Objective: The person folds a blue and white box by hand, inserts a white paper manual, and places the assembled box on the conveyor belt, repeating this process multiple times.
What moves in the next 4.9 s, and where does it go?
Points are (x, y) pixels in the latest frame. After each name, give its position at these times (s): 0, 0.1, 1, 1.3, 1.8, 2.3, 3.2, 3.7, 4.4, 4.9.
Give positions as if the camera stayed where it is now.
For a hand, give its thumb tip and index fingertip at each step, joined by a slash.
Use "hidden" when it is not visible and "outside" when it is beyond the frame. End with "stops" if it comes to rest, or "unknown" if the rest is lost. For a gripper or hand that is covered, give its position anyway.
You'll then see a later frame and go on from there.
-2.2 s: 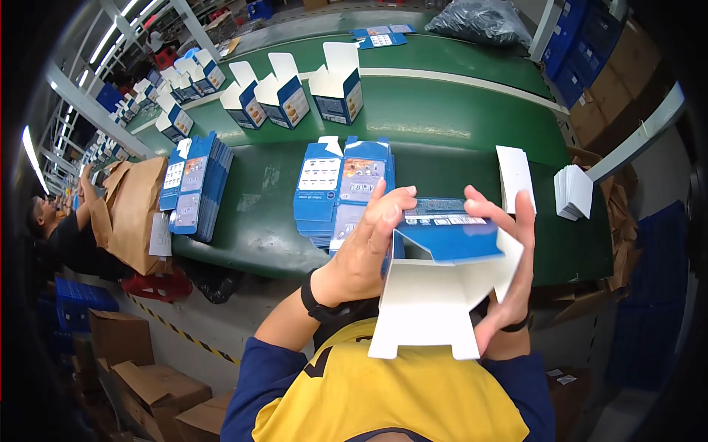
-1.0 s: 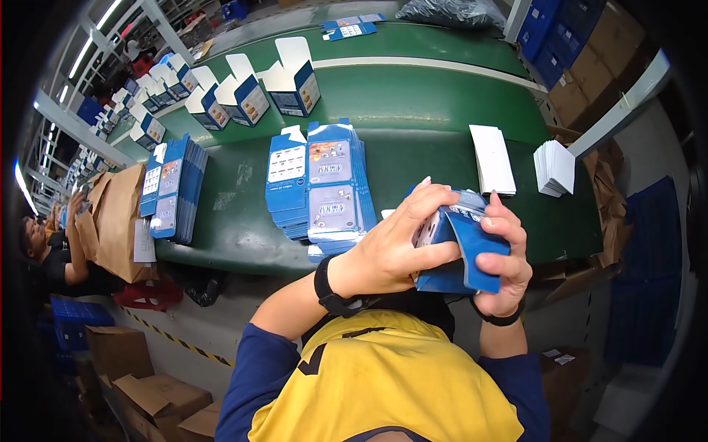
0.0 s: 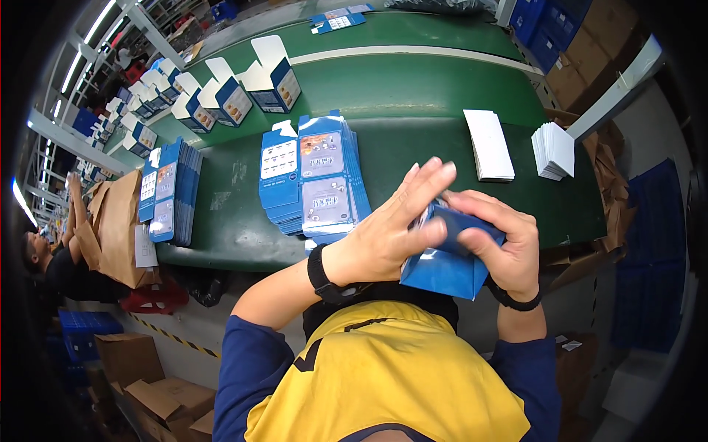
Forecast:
blue and white box: (448, 252) (450, 245) (437, 227) (390, 84) (311, 69) stops
blue and white box: hidden hidden hidden hidden (297, 172) (236, 177) (348, 203) (421, 194) (427, 207) (441, 223)
left hand: (437, 251)/(452, 202) (445, 258)/(438, 167) (437, 263)/(450, 290) (324, 179)/(314, 129) (300, 194)/(258, 150) (241, 180)/(221, 147) (411, 239)/(376, 163) (426, 242)/(448, 236) (436, 248)/(457, 227) (452, 258)/(457, 190)
right hand: (458, 238)/(456, 201) (451, 248)/(452, 196) (530, 224)/(490, 164) (412, 111)/(422, 69) (348, 120)/(382, 100) (354, 226)/(354, 178) (444, 303)/(478, 145) (522, 258)/(505, 161) (454, 227)/(461, 182) (458, 233)/(455, 187)

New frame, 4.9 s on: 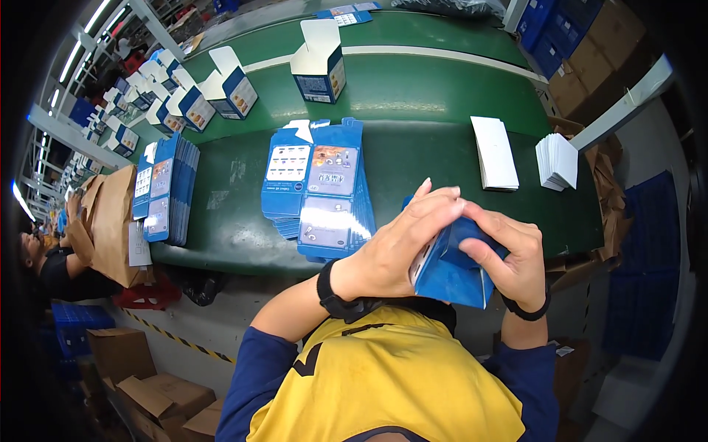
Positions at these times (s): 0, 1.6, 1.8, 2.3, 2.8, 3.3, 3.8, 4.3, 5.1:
blue and white box: (454, 260) (411, 70) (383, 69) (345, 69) stops
blue and white box: hidden hidden hidden (317, 186) (259, 202) (242, 197) (385, 193) (454, 251) (444, 238)
stack of flat blue box blanks: (317, 188) (317, 188) (317, 188) (318, 193) (264, 207) stops
left hand: (453, 274)/(464, 209) (329, 165)/(303, 103) (307, 173)/(265, 140) (290, 195)/(276, 173) (235, 203)/(212, 185) (205, 187)/(199, 180) (350, 187)/(326, 154) (416, 258)/(407, 184) (423, 262)/(438, 244)
right hand: (460, 249)/(461, 203) (416, 90)/(441, 47) (383, 87)/(409, 47) (334, 185)/(340, 168) (272, 208)/(294, 172) (257, 222)/(276, 160) (381, 250)/(382, 217) (452, 321)/(488, 170) (454, 253)/(462, 218)

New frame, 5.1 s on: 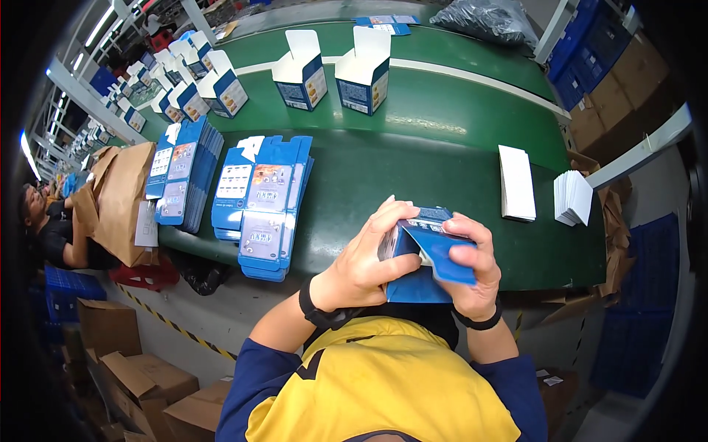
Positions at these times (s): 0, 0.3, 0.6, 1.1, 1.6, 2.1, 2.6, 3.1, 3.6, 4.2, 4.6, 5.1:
blue and white box: (426, 256) (419, 257) (423, 264) (441, 276) (444, 281) (442, 290) (435, 297) (421, 122) (388, 82) stops
white and brown cardboard insert: (517, 182) (517, 182) (517, 182) (517, 182) (517, 182) (517, 182) (517, 182) (517, 182) (517, 182) (532, 172) (415, 251) (411, 245)
left hand: (406, 277)/(421, 261) (413, 282)/(426, 267) (417, 282)/(435, 257) (426, 278)/(432, 205) (419, 280)/(421, 268) (441, 295)/(411, 215) (425, 282)/(449, 237) (353, 235)/(373, 189) (356, 266)/(358, 222) (383, 266)/(384, 223) (412, 241)/(405, 227) (403, 248)/(388, 237)
right hand: (435, 272)/(446, 239) (426, 271)/(439, 231) (427, 265)/(431, 226) (483, 242)/(472, 197) (480, 243)/(475, 198) (483, 249)/(470, 200) (507, 259)/(477, 202) (425, 147)/(441, 93) (438, 132)/(460, 97) (519, 197)/(546, 173) (466, 289)/(440, 265) (462, 266)/(456, 249)

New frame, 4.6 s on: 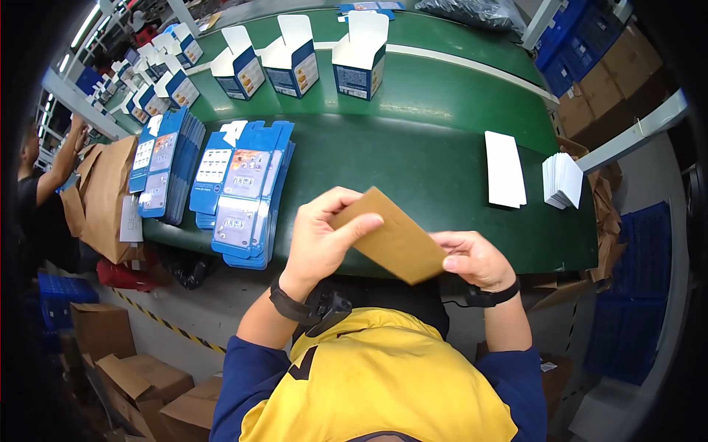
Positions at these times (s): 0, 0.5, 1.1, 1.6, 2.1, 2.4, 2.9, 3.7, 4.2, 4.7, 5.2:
white and brown cardboard insert: (389, 234) (383, 226) (393, 232) (393, 209) (425, 221) (452, 234) (434, 212) (462, 206) (453, 204) (458, 246) (455, 251)
white paper manual: hidden hidden hidden hidden (568, 182) (575, 181) (589, 188) (495, 240) (461, 229) (469, 279) hidden
left hand: (380, 222)/(373, 208) (372, 230)/(353, 218) (378, 240)/(360, 255) (375, 206)/(362, 182) (404, 216)/(410, 197) (421, 232)/(431, 214) (400, 224)/(408, 203) (429, 222)/(433, 191) (437, 240)/(433, 203) (436, 249)/(447, 233) (443, 264)/(457, 259)
right hand: (442, 272)/(413, 247) (437, 248)/(428, 230) (409, 230)/(422, 214) (422, 240)/(425, 209) (565, 209)/(566, 198) (579, 203)/(580, 195) (594, 196)/(595, 192) (519, 257)/(521, 240) (483, 228)/(478, 217) (480, 259)/(482, 240) (469, 254)/(470, 228)

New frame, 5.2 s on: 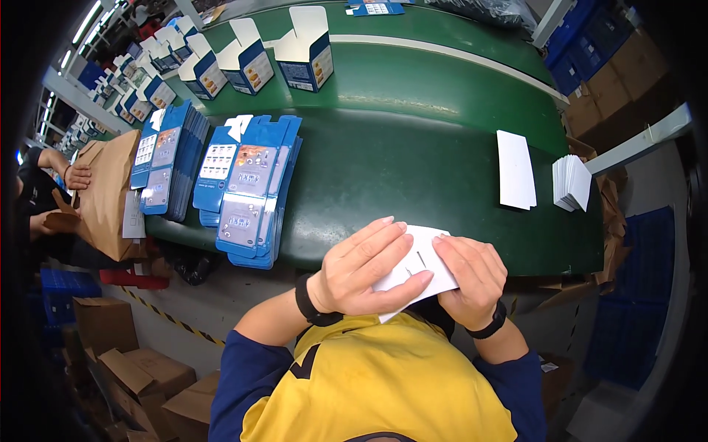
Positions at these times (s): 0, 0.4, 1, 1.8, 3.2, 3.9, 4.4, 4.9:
blue and white box: (304, 59) (304, 59) (304, 59) (292, 50) (399, 183) (402, 181) (401, 192) (404, 194)
white and brown cardboard insert: (416, 267) (410, 281) (417, 255) (460, 172) (447, 242) (431, 157) (414, 196) (405, 182)
left hand: (406, 276)/(417, 276) (397, 281)/(415, 292) (403, 261)/(439, 248) (264, 51)/(266, 32) (425, 247)/(426, 227) (404, 228)/(358, 142) (408, 234)/(368, 157) (407, 242)/(378, 174)
right hand: (439, 265)/(437, 242) (414, 293)/(416, 258) (446, 239)/(437, 212) (468, 188)/(483, 164) (452, 245)/(462, 211) (439, 165)/(424, 124) (440, 195)/(400, 169) (416, 208)/(392, 176)

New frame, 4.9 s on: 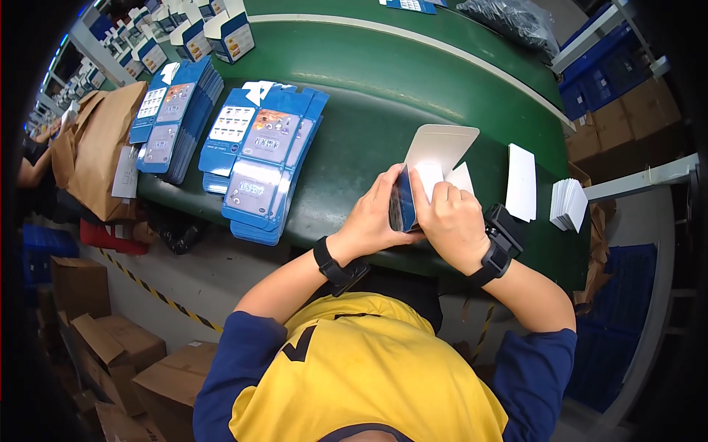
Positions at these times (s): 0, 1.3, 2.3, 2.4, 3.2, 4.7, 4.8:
blue and white box: (426, 188) (430, 206) (424, 208) (424, 208) (425, 209) (408, 39) (408, 39)
white and brown cardboard insert: (428, 177) hidden (410, 218) (409, 218) (420, 216) hidden hidden
left hand: (418, 236)/(401, 165) (410, 247)/(408, 172) (409, 250)/(409, 175) (408, 249)/(408, 175) (412, 249)/(409, 168) (248, 152)/(220, 99) (235, 142)/(203, 91)
right hand: (434, 204)/(417, 169) (422, 217)/(422, 215) (428, 229)/(416, 227) (427, 228)/(415, 227) (448, 229)/(434, 224) (357, 138)/(367, 99) (309, 169)/(329, 122)

